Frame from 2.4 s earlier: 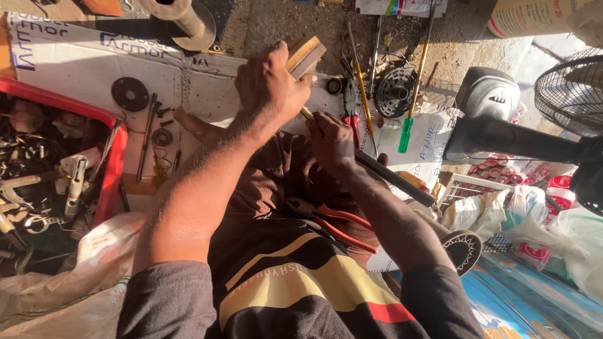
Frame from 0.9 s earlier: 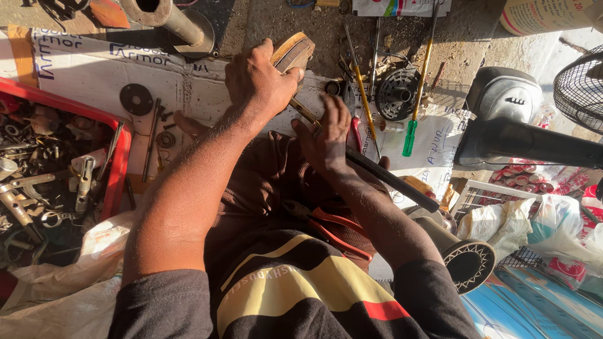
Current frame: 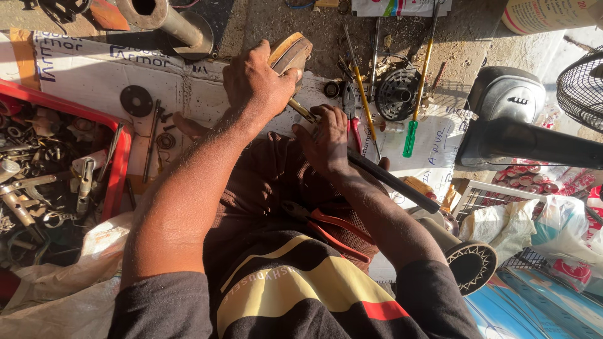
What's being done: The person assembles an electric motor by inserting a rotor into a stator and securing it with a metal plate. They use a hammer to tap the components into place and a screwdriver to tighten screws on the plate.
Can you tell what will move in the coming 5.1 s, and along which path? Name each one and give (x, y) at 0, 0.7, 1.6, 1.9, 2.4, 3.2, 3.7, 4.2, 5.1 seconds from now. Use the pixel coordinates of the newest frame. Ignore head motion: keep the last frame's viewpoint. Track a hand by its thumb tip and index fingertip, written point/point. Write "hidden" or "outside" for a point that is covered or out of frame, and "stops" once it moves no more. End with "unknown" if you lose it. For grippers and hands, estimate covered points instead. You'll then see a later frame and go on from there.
round metal motor housing with shaft: (288, 59) (287, 61) (288, 61) (252, 80) (271, 83) stops
left hand: (296, 74)/(273, 63) (295, 75)/(271, 65) (295, 75)/(271, 64) (260, 59)/(234, 63) (235, 88)/(238, 79) (167, 130)/(167, 130) (160, 123)/(157, 125) (160, 118)/(165, 122) (274, 97)/(232, 42)
right hand: (297, 126)/(316, 108) (299, 122)/(312, 112) (311, 108)/(305, 122) (377, 111)/(371, 114) (392, 122)/(388, 123) (388, 134)/(387, 136) (386, 139)/(386, 139) (393, 136)/(391, 135) (364, 130)/(365, 120)

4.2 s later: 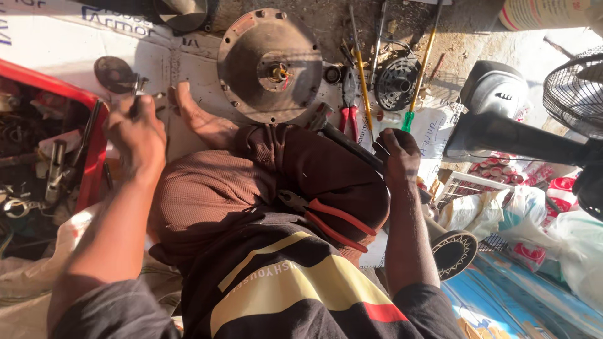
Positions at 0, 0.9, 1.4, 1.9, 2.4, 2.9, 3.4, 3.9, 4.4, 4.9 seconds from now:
round metal motor housing with shaft: (270, 66) (269, 65) (265, 71) (266, 67) (272, 66) (274, 69) (280, 71) (275, 75) (289, 52) (290, 54)
left hand: (145, 99)/(150, 104) (272, 84)/(230, 20) (228, 34)/(222, 33) (226, 31)/(221, 30) (228, 42)/(222, 41) (231, 44)/(228, 43) (235, 48)/(233, 47) (233, 54)/(226, 57) (225, 64)/(222, 61) (250, 63)/(238, 66)
right hand: (390, 131)/(387, 130) (363, 123)/(364, 113) (352, 101)/(352, 94) (333, 51)/(334, 42) (325, 46)/(327, 36) (325, 42)/(324, 33) (325, 46)/(324, 39) (317, 50)/(322, 47) (328, 24)/(337, 30) (332, 26)/(337, 31)

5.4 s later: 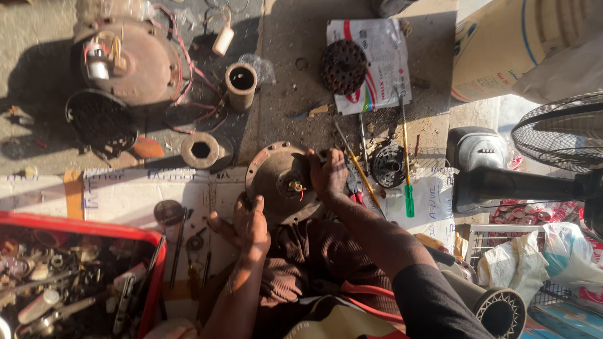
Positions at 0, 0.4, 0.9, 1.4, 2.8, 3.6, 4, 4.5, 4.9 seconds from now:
bunch of small dark screws: hidden hidden hidden hidden hidden (204, 229) (284, 245) (234, 220) (228, 214)
left hand: (255, 192)/(257, 181) (255, 194)/(251, 184) (255, 193)/(244, 187) (260, 195)/(249, 186) (191, 218)/(189, 214) (198, 218)/(196, 213) (288, 255)/(288, 247) (253, 211)/(244, 208) (240, 205)/(234, 200)
right hand: (311, 156)/(321, 158) (311, 150)/(318, 148) (314, 152)/(320, 156) (313, 151)/(320, 153) (317, 185)/(320, 172) (317, 174)/(321, 163) (301, 255)/(289, 244) (326, 197)/(323, 191) (321, 187)/(318, 183)

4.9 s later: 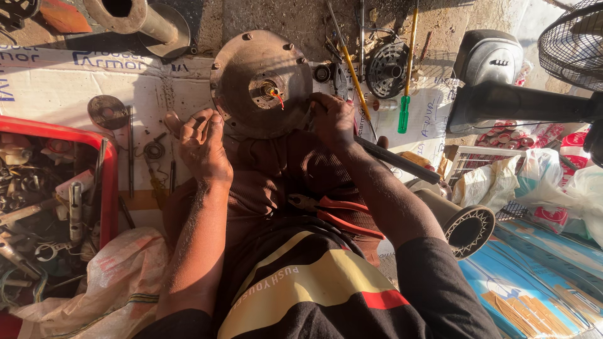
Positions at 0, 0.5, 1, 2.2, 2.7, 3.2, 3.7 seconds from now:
green-handled long screwdriver: (409, 73) (409, 73) (409, 73) (409, 73) (409, 73) (405, 65) (479, 85)
bunch of small dark screws: (202, 130) (202, 132) hidden (207, 151) (206, 143) hidden hidden
left hand: (216, 119)/(208, 114) (216, 122)/(210, 117) (70, 122)/(52, 122) (218, 142)/(211, 132) (218, 134)/(210, 123) (223, 107)/(210, 100) (233, 97)/(219, 85)
right hand: (314, 102)/(310, 95) (308, 103)/(309, 100) (309, 97)/(316, 95) (328, 89)/(335, 73) (332, 90)/(331, 88) (390, 112)/(402, 106) (496, 137)/(518, 121)

